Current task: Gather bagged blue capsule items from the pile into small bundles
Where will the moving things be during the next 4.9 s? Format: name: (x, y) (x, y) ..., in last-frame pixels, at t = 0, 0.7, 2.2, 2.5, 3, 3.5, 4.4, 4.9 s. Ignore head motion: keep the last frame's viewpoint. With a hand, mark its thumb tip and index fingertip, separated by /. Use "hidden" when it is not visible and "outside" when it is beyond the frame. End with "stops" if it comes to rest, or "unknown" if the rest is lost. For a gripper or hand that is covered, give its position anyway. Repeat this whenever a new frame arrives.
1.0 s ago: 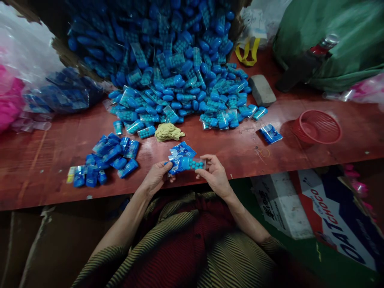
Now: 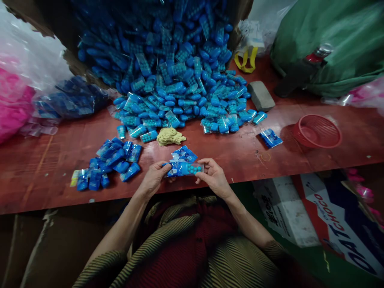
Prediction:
blue dotted capsule item in clear wrap: (191, 170) (190, 170) (189, 165) (186, 167) stops
blue printed plastic sleeve: (177, 169) (176, 168) (172, 157) (168, 158) (168, 158) (168, 157) (175, 153) (169, 155)
left hand: (174, 165)/(171, 170) (172, 162)/(169, 163) (174, 158)/(172, 157) (178, 158)/(177, 155) (181, 157)/(181, 157) (183, 158)/(184, 157) (183, 161)/(188, 164) (181, 158)/(187, 158)
right hand: (195, 173)/(198, 164) (193, 175)/(196, 166) (191, 171)/(192, 163) (188, 174)/(188, 167) (186, 172)/(189, 165) (186, 173)/(187, 166) (188, 168)/(192, 163) (184, 170)/(188, 163)

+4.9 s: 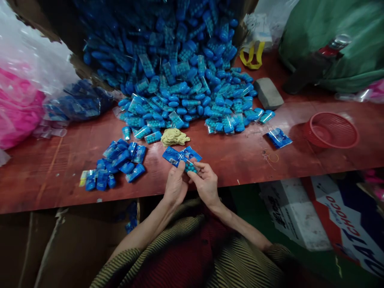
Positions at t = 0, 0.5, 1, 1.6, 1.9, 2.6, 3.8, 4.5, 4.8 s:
blue dotted capsule item in clear wrap: (190, 166) (192, 163) (185, 170) (185, 174) (185, 172) (189, 170) (188, 171) (187, 174) (189, 174)
blue printed plastic sleeve: (173, 157) (182, 155) (171, 158) (168, 164) (171, 163) (176, 160) (176, 161) (175, 163) (177, 165)
left hand: (186, 160)/(192, 160) (185, 164)/(191, 162) (179, 161)/(181, 163) (184, 165)/(187, 164) (175, 161)/(184, 163) (174, 161)/(182, 163) (182, 165)/(187, 166) (184, 164)/(191, 166) (190, 170)/(195, 168)
right hand: (189, 172)/(192, 165) (195, 167)/(197, 162) (188, 175)/(185, 173) (188, 175)/(185, 178) (189, 174)/(186, 176) (193, 173)/(190, 176) (193, 173)/(189, 177) (189, 178)/(185, 177) (189, 176)/(186, 174)

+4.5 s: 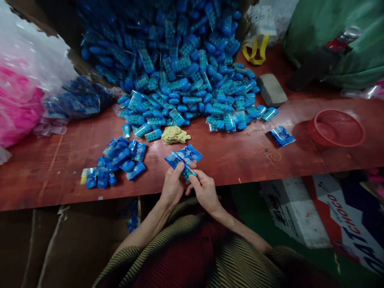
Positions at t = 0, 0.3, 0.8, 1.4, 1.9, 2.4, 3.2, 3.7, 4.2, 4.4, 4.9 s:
blue dotted capsule item in clear wrap: (188, 172) (189, 172) (188, 171) (188, 174) (188, 173) (186, 170) (182, 172) (183, 172) (185, 171) (183, 172) (180, 177)
blue printed plastic sleeve: (175, 162) (178, 164) (183, 167) (186, 171) (187, 172) (187, 170) (182, 172) (184, 172) (186, 171) (185, 173) (180, 176)
left hand: (184, 162)/(192, 164) (190, 168)/(196, 166) (187, 169)/(192, 171) (184, 169)/(192, 171) (187, 171)/(194, 172) (187, 174)/(189, 169) (183, 175)/(185, 172) (181, 173)/(183, 165) (180, 169)/(178, 165) (182, 171)/(180, 164) (184, 175)/(184, 167)
right hand: (190, 176)/(185, 175) (190, 174)/(186, 173) (189, 174)/(189, 175) (188, 183)/(194, 159) (190, 184)/(190, 164) (193, 179)/(192, 169) (188, 180)/(189, 173) (191, 180)/(189, 173) (192, 179)/(192, 172) (191, 180)/(190, 172) (191, 180)/(187, 173)

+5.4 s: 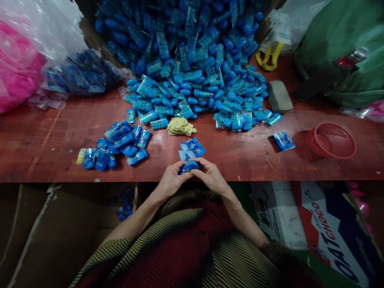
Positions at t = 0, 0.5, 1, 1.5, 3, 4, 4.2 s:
blue dotted capsule item in clear wrap: (189, 167) (187, 164) (185, 164) (187, 163) (186, 163) (190, 159) (195, 158)
blue printed plastic sleeve: (189, 166) (187, 164) (186, 165) (186, 162) (183, 161) (185, 158) (185, 154)
left hand: (196, 173)/(194, 167) (185, 166)/(183, 168) (184, 163)/(183, 162) (185, 162)/(181, 154) (170, 156)/(170, 161) (171, 151)/(172, 157) (170, 148)/(170, 154)
right hand: (191, 171)/(190, 160) (190, 169)/(191, 166) (187, 172)/(187, 168) (191, 169)/(190, 161) (190, 170)/(190, 161) (194, 166)/(198, 158) (199, 163)/(202, 156)

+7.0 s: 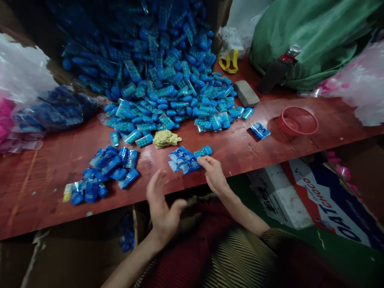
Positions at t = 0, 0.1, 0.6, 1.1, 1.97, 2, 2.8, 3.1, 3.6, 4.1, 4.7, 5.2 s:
blue dotted capsule item in clear wrap: (203, 152) (203, 152) (203, 152) (201, 149) (189, 164) (189, 164) (188, 168) (189, 168) (205, 161) (204, 160) (204, 159) (189, 166)
blue printed plastic sleeve: (190, 166) (184, 168) (179, 168) (175, 167) (174, 170) (174, 170) (172, 171) (171, 171) (169, 171) stops
left hand: (174, 185)/(167, 171) (180, 179)/(168, 166) (175, 168)/(175, 167) (169, 167)/(170, 169) (170, 168)/(171, 170) (170, 168)/(171, 170) (168, 168)/(169, 170) (166, 167)/(168, 170) stops
right hand: (197, 158)/(199, 165) (192, 161)/(195, 168) (192, 162)/(189, 154) (200, 153)/(196, 143) (195, 168)/(192, 156) (196, 169)/(192, 157) (195, 174)/(194, 162) (196, 174)/(196, 162) (207, 155)/(201, 149) (201, 158)/(205, 146) (202, 163)/(208, 150) (193, 168)/(189, 161)

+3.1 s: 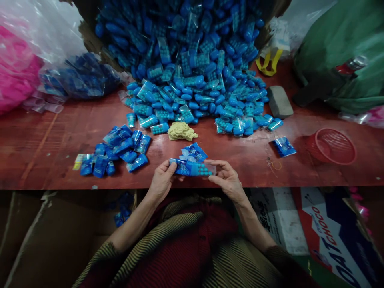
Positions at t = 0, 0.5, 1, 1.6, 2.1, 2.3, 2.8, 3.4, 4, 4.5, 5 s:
blue dotted capsule item in clear wrap: (203, 170) (218, 165) (217, 163) (218, 162) (202, 167) (199, 168) (197, 172) (191, 169) (190, 176) (191, 172) (190, 168)
left hand: (179, 162)/(180, 165) (177, 162)/(179, 166) (176, 161)/(178, 164) (177, 161)/(178, 164) (176, 161)/(177, 165) (177, 161)/(178, 165) (181, 163)/(181, 167) (183, 162)/(182, 163) (185, 172)/(191, 167) (190, 169)/(195, 168) (190, 167)/(194, 164)
right hand: (209, 177)/(211, 164) (221, 159)/(215, 151) (214, 161)/(221, 149) (213, 166)/(223, 154) (206, 170)/(202, 161) (202, 171)/(198, 163) (199, 175)/(195, 165) (194, 176)/(190, 163) (192, 194)/(190, 159) (194, 179)/(192, 156) (194, 180)/(193, 156)

